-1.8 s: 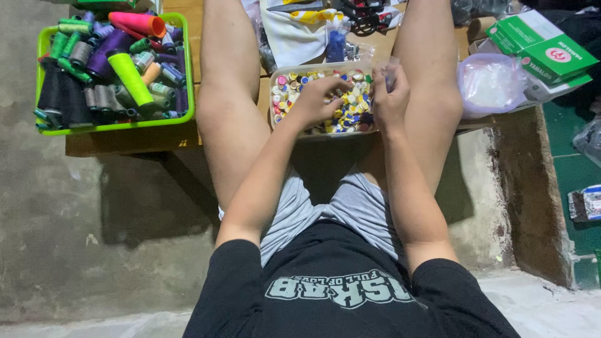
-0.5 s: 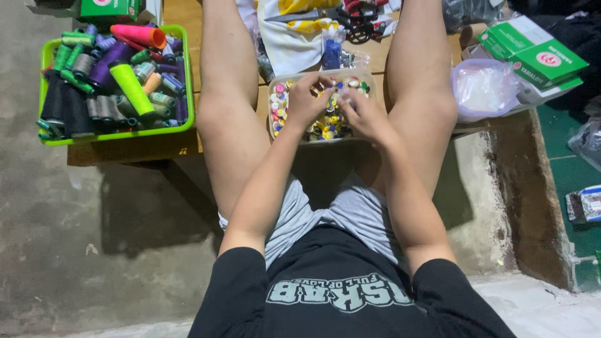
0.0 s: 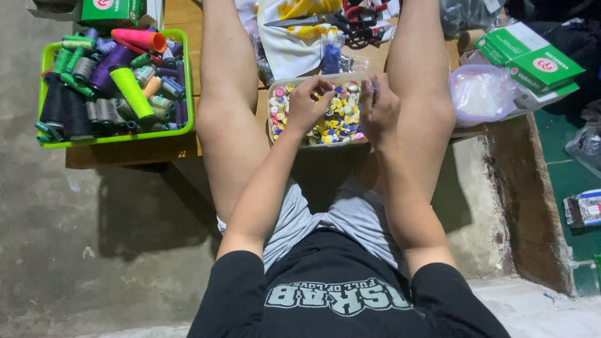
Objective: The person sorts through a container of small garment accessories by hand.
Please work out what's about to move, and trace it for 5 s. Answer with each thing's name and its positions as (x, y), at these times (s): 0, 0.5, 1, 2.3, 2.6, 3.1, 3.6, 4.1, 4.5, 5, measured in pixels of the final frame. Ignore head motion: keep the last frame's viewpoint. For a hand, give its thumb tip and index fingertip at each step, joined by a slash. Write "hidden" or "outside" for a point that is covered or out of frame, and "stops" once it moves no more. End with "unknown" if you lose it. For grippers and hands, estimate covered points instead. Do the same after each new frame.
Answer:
small clear bag of blue buttons: (373, 91) (350, 98) (348, 102) (347, 102) (369, 91) (366, 93) (356, 97) (339, 109) stops
left hand: (334, 92)/(332, 89) (330, 82)/(332, 77) (340, 91)/(341, 81) (335, 95)/(341, 92) (322, 83)/(326, 78) (340, 85)/(338, 88) (334, 93)/(332, 91) (325, 100)/(324, 94) (328, 105)/(329, 99) (328, 104)/(334, 109)
right hand: (363, 80)/(364, 90) (336, 98)/(345, 89) (341, 107)/(346, 96) (340, 107)/(347, 97) (362, 84)/(359, 89) (358, 86)/(357, 89) (345, 94)/(349, 92) (333, 114)/(337, 102) (329, 120)/(331, 105) (331, 121)/(334, 108)

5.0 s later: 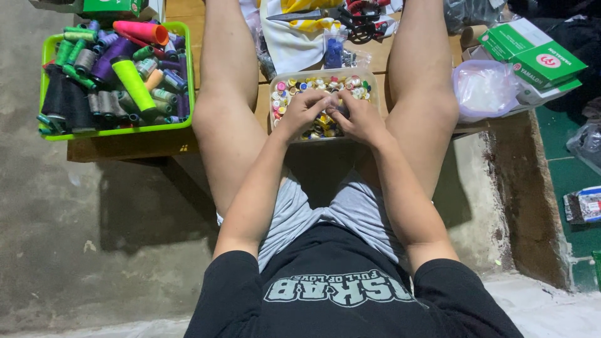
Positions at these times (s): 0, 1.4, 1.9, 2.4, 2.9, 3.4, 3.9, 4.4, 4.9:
small clear bag of blue buttons: (337, 104) (359, 92) (343, 106) (339, 109) (340, 109) (342, 109) (347, 100) stops
left hand: (330, 97)/(335, 102) (311, 89)/(310, 88) (322, 89)/(322, 83) (328, 101)/(333, 94) (335, 101)/(334, 99) (339, 105)/(339, 102) (306, 107)/(302, 96) (321, 103)/(327, 98) (318, 102)/(321, 96)
right hand: (333, 114)/(335, 101) (349, 87)/(348, 89) (333, 114)/(336, 101) (332, 115)/(335, 101) (332, 116)/(337, 102) (334, 115)/(337, 101) (334, 101)/(340, 90) (336, 103)/(340, 94) (335, 105)/(340, 96)

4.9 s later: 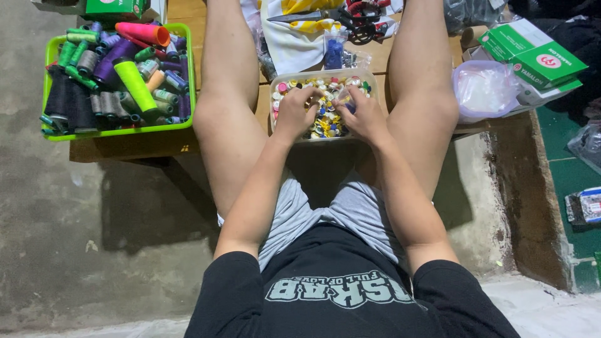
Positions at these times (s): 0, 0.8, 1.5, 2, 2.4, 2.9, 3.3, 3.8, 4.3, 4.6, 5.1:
left hand: (318, 103)/(321, 96) (313, 95)/(313, 86) (320, 107)/(325, 90) (311, 103)/(314, 96) (318, 102)/(317, 98) (326, 97)/(326, 90) (330, 102)/(334, 96) (325, 97)/(333, 94) (300, 96)/(305, 93) (309, 101)/(307, 95) (310, 104)/(308, 103)
right hand: (335, 105)/(340, 96) (335, 106)/(340, 97) (336, 105)/(340, 95) (340, 96)/(345, 91) (337, 98)/(344, 92) (331, 115)/(336, 99) (330, 118)/(333, 100) (330, 113)/(334, 98) (337, 98)/(342, 94) stops

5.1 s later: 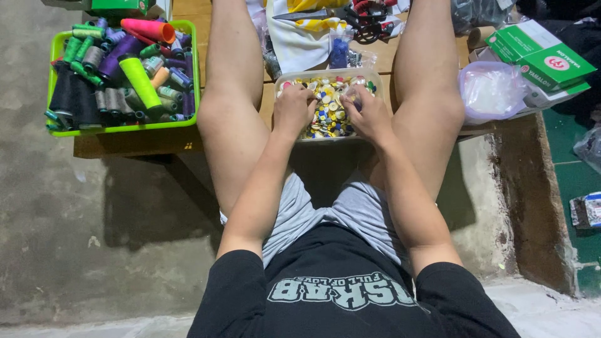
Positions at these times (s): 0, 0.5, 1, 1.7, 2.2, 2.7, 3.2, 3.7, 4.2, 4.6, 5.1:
left hand: (315, 102)/(313, 101) (313, 107)/(311, 107) (292, 91)/(297, 84) (309, 106)/(305, 103) (309, 84)/(308, 80) (330, 95)/(329, 90) (306, 103)/(310, 97) (312, 99)/(310, 98) (333, 99)/(334, 92) (303, 90)/(310, 88) (309, 105)/(307, 103)
right hand: (342, 99)/(346, 95) (342, 99)/(346, 95) (341, 99)/(347, 95) (341, 100)/(346, 94) (341, 100)/(347, 95) (335, 112)/(339, 96) (335, 107)/(344, 96) (333, 111)/(346, 85) (333, 116)/(341, 101) (338, 104)/(341, 100) (337, 104)/(344, 99)

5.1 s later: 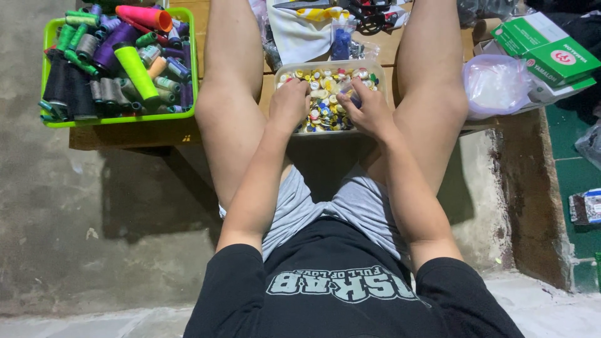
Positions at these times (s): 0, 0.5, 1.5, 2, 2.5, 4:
left hand: (310, 97)/(308, 95) (310, 83)/(310, 76) (329, 89)/(333, 85) (336, 91)/(340, 89) (319, 101)/(321, 95) (326, 87)/(324, 84)
right hand: (339, 97)/(346, 92) (342, 97)/(346, 92) (337, 105)/(343, 97) (337, 109)/(344, 97) (344, 93)/(349, 88) (338, 103)/(345, 89)

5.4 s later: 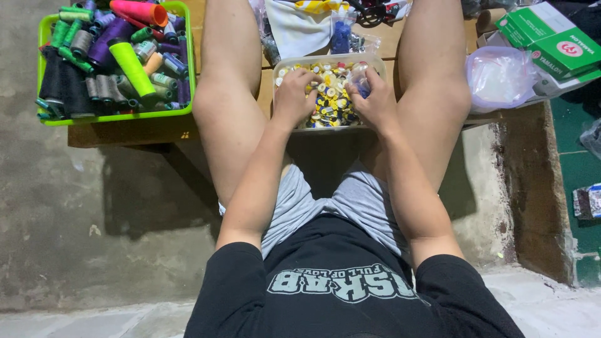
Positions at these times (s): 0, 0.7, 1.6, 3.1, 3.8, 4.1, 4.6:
small clear bag of blue buttons: (361, 84) (359, 86) (347, 93) (366, 80) stops
left hand: (317, 91)/(321, 83) (326, 94)/(322, 91) (329, 80)/(331, 75) (313, 85)/(320, 78) (341, 108)/(340, 100) (336, 107)/(335, 99) (336, 107)/(337, 101)
right hand: (347, 85)/(355, 82) (346, 88)/(355, 83) (336, 101)/(344, 85) (354, 76)/(358, 81) (352, 75)/(357, 78) (350, 75)/(355, 79) (348, 78)/(354, 80)

